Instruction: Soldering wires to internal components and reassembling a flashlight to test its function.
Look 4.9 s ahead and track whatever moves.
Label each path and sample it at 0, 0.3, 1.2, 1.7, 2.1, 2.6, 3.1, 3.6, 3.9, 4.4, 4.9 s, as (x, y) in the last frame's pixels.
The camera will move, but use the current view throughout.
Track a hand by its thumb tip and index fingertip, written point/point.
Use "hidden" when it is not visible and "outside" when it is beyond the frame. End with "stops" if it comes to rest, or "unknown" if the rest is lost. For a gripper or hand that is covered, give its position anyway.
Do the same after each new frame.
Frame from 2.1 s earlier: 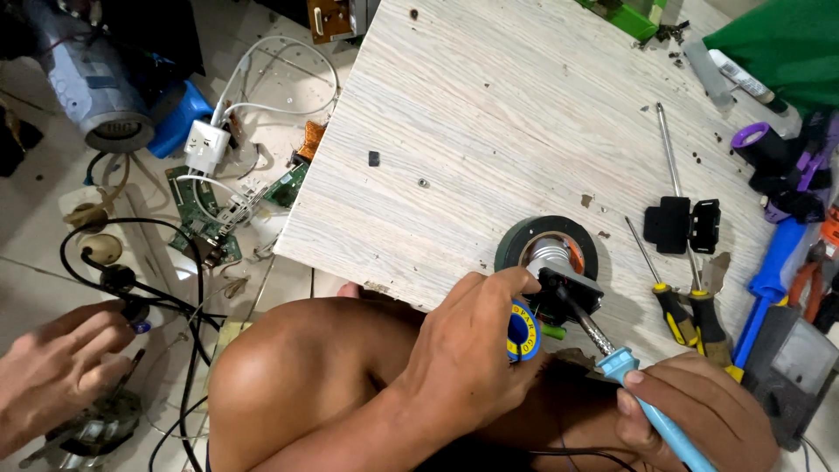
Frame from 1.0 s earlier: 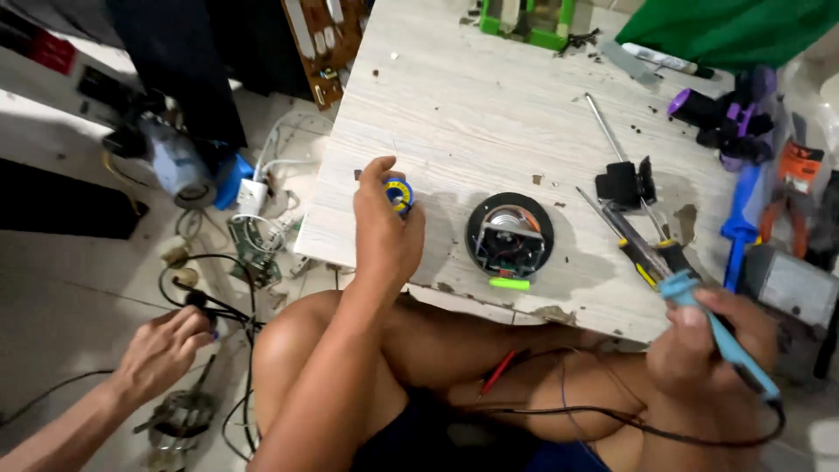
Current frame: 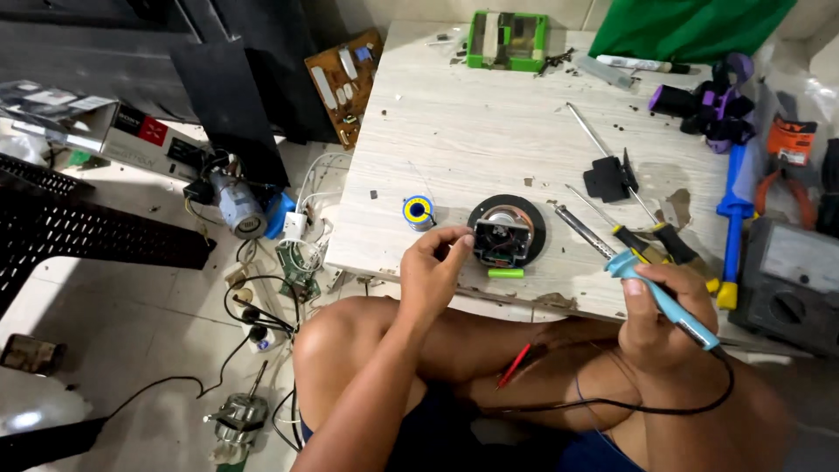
light blue soldering iron: (625, 266) (610, 267) (572, 231) (518, 225) (516, 233) (529, 220) (636, 249) (636, 272) (612, 281) (567, 285) (550, 282)
left hand: (467, 242)/(468, 236) (473, 247)/(471, 240) (483, 246)/(481, 238) (483, 243)/(482, 240) (487, 246)/(488, 243) (492, 246)/(484, 247) (482, 246)/(478, 242) stops
right hand: (637, 284)/(644, 270) (623, 284)/(632, 272) (549, 258)/(554, 249) (505, 257)/(498, 247) (516, 263)/(519, 244) (529, 247)/(515, 242) (652, 279)/(643, 258) (660, 302)/(660, 272) (631, 314)/(628, 276) (576, 314)/(579, 289) (557, 309)/(561, 284)

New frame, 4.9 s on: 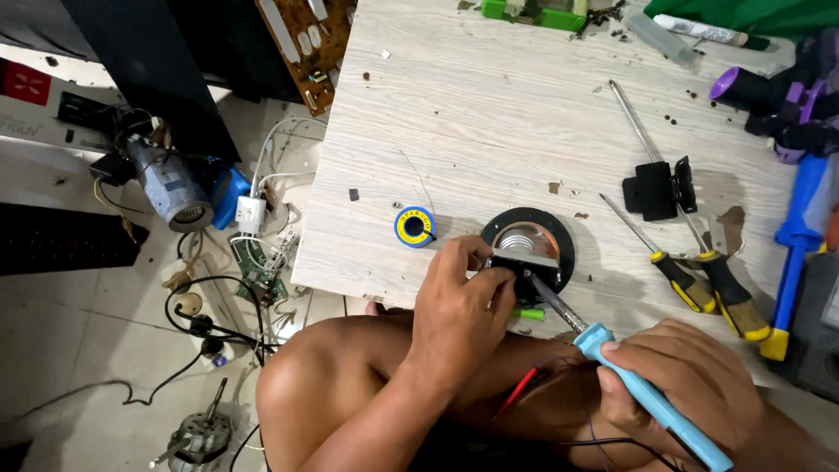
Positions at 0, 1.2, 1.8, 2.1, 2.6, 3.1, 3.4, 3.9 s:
light blue soldering iron: (596, 344) (580, 327) (660, 365) (726, 352) (732, 350) (701, 333) (627, 268) (551, 257)
right hand: (604, 379)/(615, 351) (581, 358)/(596, 329) (690, 376)/(690, 383) (772, 389)/(774, 355) (767, 388)/(776, 355) (730, 355)/(726, 348) (605, 310)/(612, 290) (541, 291)/(530, 283)

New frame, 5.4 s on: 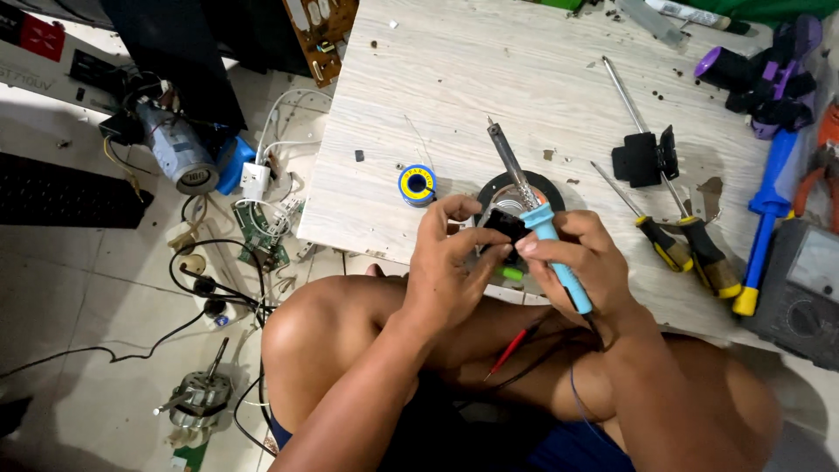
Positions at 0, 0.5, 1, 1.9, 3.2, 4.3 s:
light blue soldering iron: (540, 222) (563, 207) (569, 205) (568, 209) (564, 297) (553, 283)
left hand: (505, 247)/(503, 242) (496, 236)/(488, 236) (500, 229)/(496, 227) (497, 227)/(494, 226) (484, 237)/(482, 235) (481, 235)/(479, 234)
right hand: (534, 251)/(523, 246) (534, 241)/(547, 230) (542, 239)/(551, 230) (543, 240)/(552, 230) (568, 313)/(575, 299) (556, 297)/(565, 285)

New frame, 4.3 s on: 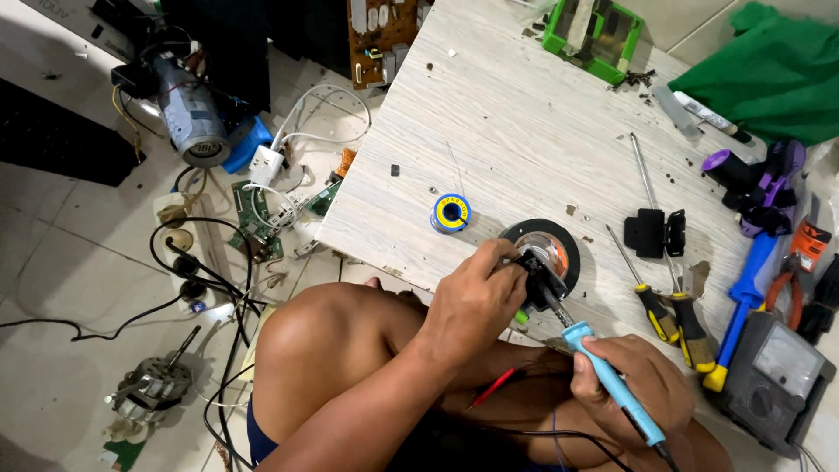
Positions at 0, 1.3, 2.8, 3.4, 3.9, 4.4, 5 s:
light blue soldering iron: (579, 337) (681, 380) (716, 352) (711, 349) (726, 345) (706, 316) (692, 327)
left hand: (517, 275)/(516, 275) (520, 272)/(520, 270) (530, 277)/(533, 273) stops
right hand: (579, 351)/(592, 342) (713, 400)/(693, 396) (742, 380)/(744, 368) (742, 380)/(742, 367) (774, 374)/(757, 358) (727, 353)/(730, 326) (701, 362)/(708, 335)

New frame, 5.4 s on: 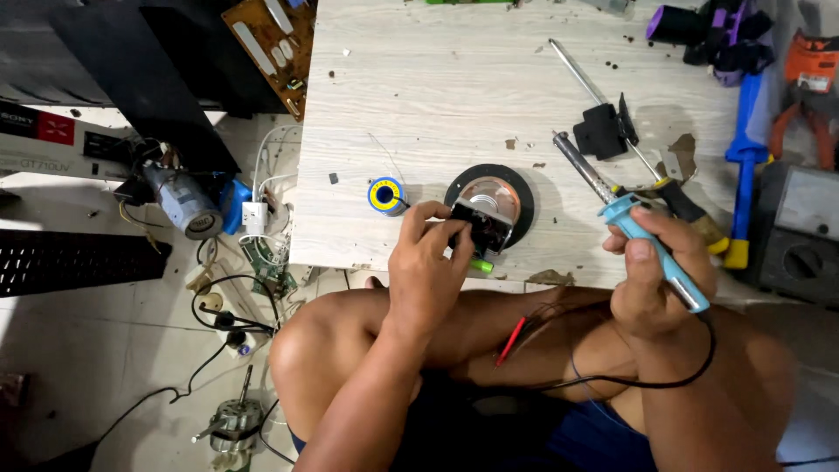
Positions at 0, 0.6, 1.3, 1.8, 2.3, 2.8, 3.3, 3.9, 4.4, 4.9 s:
light blue soldering iron: (621, 212) (626, 215) (628, 216) (628, 214) (614, 208) (618, 207) (577, 158) outside (314, 29) (309, 19)
opened flashlight body with green battery: (481, 228) (482, 228) (483, 230) (483, 232) (475, 232) (455, 228) (291, 205) (172, 122) (195, 112) (229, 110)
left hand: (464, 232)/(464, 226) (464, 234)/(464, 228) (467, 233)/(464, 228) (463, 233)/(453, 227) (505, 258)/(439, 195) (479, 245)/(419, 196) (332, 207)/(240, 187) (225, 117)/(100, 120) (243, 109)/(132, 113) (283, 114)/(170, 98)
right hand: (641, 245)/(640, 215) (651, 246)/(648, 217) (653, 245)/(651, 216) (652, 246)/(649, 216) (633, 240)/(632, 213) (627, 242)/(629, 215) (569, 200)/(569, 174) (322, 31)/outside (329, 51)/(290, 38) (359, 50)/(325, 26)

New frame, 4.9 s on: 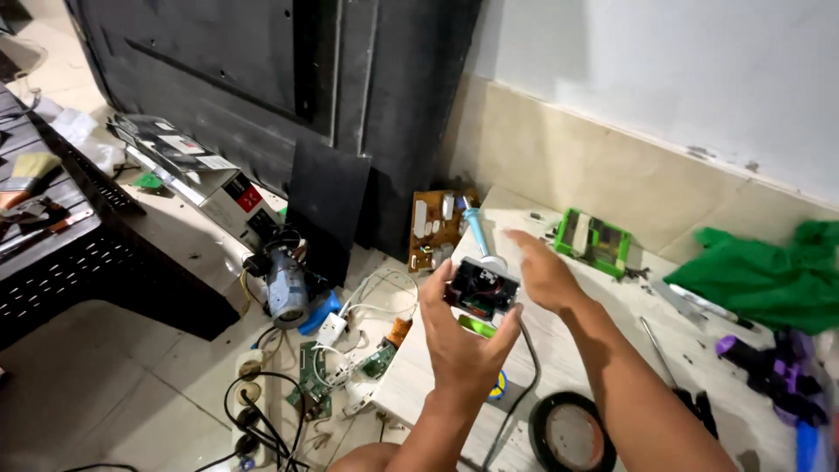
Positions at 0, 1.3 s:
opened flashlight body with green battery: (481, 291) (680, 435)
left hand: (514, 311)/(449, 266) (644, 446)/(660, 390)
right hand: (527, 265)/(507, 237) (658, 464)/(718, 413)

